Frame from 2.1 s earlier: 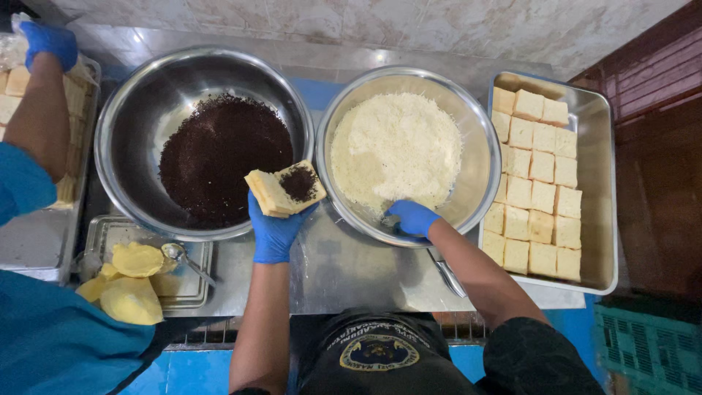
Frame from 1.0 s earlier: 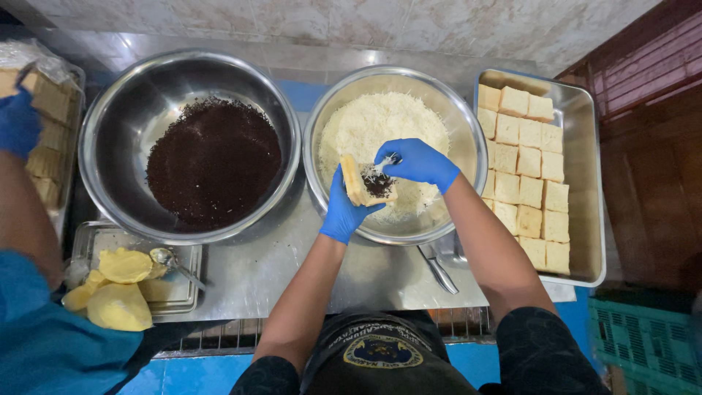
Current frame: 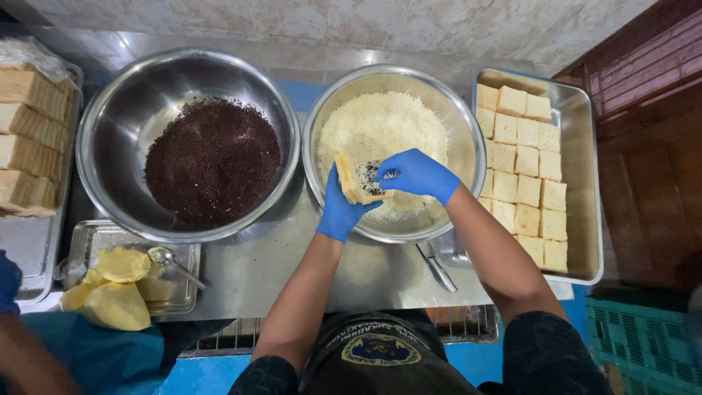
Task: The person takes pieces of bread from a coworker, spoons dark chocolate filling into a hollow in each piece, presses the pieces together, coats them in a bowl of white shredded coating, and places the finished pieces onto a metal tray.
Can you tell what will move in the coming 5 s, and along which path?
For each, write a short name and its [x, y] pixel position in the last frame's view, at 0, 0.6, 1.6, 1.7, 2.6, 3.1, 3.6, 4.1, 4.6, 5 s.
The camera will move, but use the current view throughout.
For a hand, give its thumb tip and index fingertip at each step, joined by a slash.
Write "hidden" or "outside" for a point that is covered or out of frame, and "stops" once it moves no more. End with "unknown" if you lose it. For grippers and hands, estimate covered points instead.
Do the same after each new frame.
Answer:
square piece of split white bread: [359, 180] [364, 181] [367, 193] [371, 195] [387, 200] [437, 220] [513, 234] [483, 242] stops
left hand: [333, 165]/[360, 158] [335, 166]/[358, 158] [344, 183]/[354, 167] [343, 181]/[358, 169] [380, 220]/[363, 177] [408, 214]/[398, 193] [437, 204]/[429, 189] [418, 211]/[410, 197] [396, 206]/[390, 193] [284, 226]/[299, 214]
right hand: [385, 185]/[380, 179] [388, 166]/[382, 155] [387, 168]/[382, 167] [381, 170]/[376, 170] [403, 195]/[394, 186] [419, 222]/[419, 205] [489, 238]/[485, 224] [463, 248]/[465, 237] [469, 247]/[469, 240] [481, 196]/[481, 185]

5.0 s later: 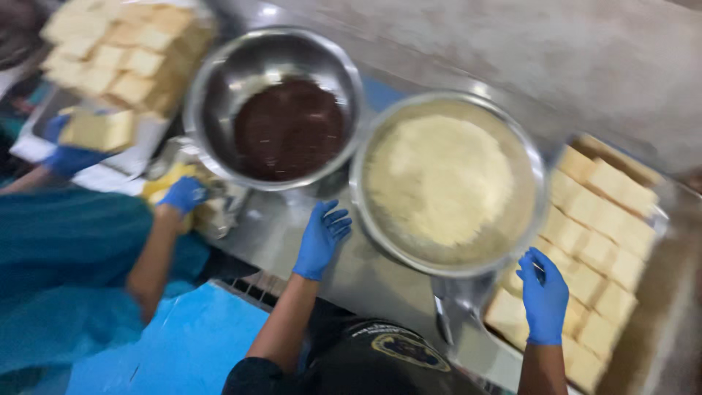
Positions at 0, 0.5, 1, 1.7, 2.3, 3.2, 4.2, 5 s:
square piece of split white bread: [97, 129] [97, 129] [97, 129] [97, 129] [162, 146] [188, 181] [214, 146] [236, 139]
left hand: [318, 207]/[337, 203] [250, 202]/[267, 196] [266, 195]/[281, 193] [198, 193]/[218, 180] [194, 165]/[212, 146] [196, 189]/[222, 168] [252, 149]/[266, 137] [258, 135]/[283, 128]
right hand: [524, 264]/[530, 253] [411, 229]/[417, 218] [418, 229]/[424, 221] [363, 206]/[364, 195] [229, 142]/[232, 129] [289, 180]/[278, 170] [294, 128]/[292, 125] [296, 130]/[292, 125]

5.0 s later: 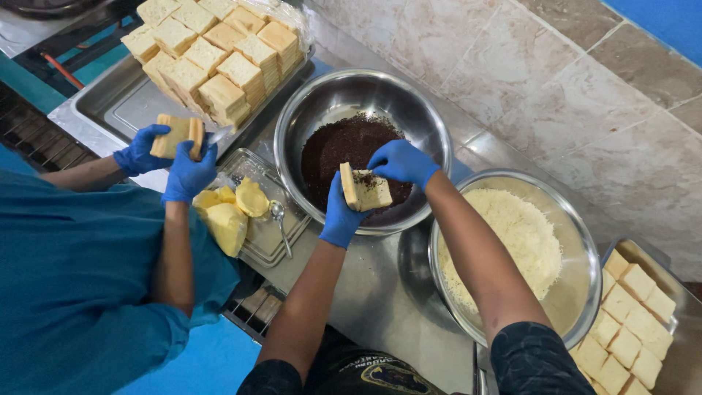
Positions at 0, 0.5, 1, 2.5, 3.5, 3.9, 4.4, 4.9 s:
square piece of split white bread: [364, 189] [361, 187] [362, 186] [371, 189] [335, 183] [341, 186] [353, 188] [338, 182]
left hand: [337, 170]/[360, 168] [335, 169]/[359, 165] [335, 167]/[359, 164] [342, 168]/[364, 167] [304, 169]/[323, 159] [312, 171]/[336, 163] [324, 170]/[345, 165] [348, 187]/[328, 166]
right hand: [374, 174]/[369, 167] [378, 181]/[368, 173] [378, 187]/[369, 181] [373, 173]/[365, 170] [356, 224]/[353, 217] [372, 186]/[367, 181] [371, 174]/[366, 168] [379, 172]/[368, 158]

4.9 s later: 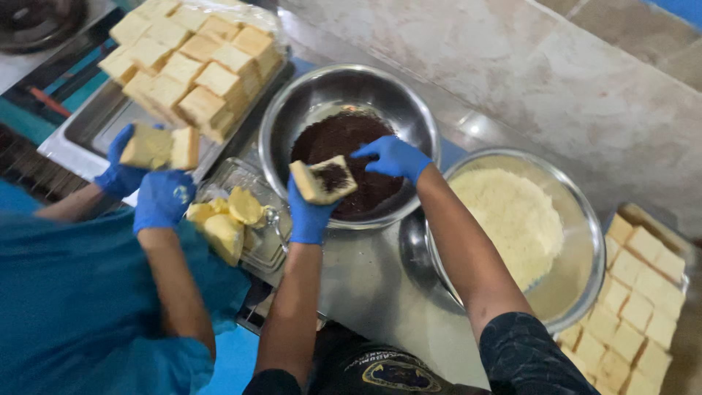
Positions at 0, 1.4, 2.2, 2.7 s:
square piece of split white bread: [324, 180] [424, 218] [444, 232] [481, 252]
left hand: [339, 184]/[317, 165] [404, 197]/[427, 196] [450, 242]/[443, 208] [473, 241]/[473, 225]
right hand: [369, 165]/[357, 152] [471, 286]/[488, 288] [498, 287]/[498, 280] [502, 254]/[502, 242]

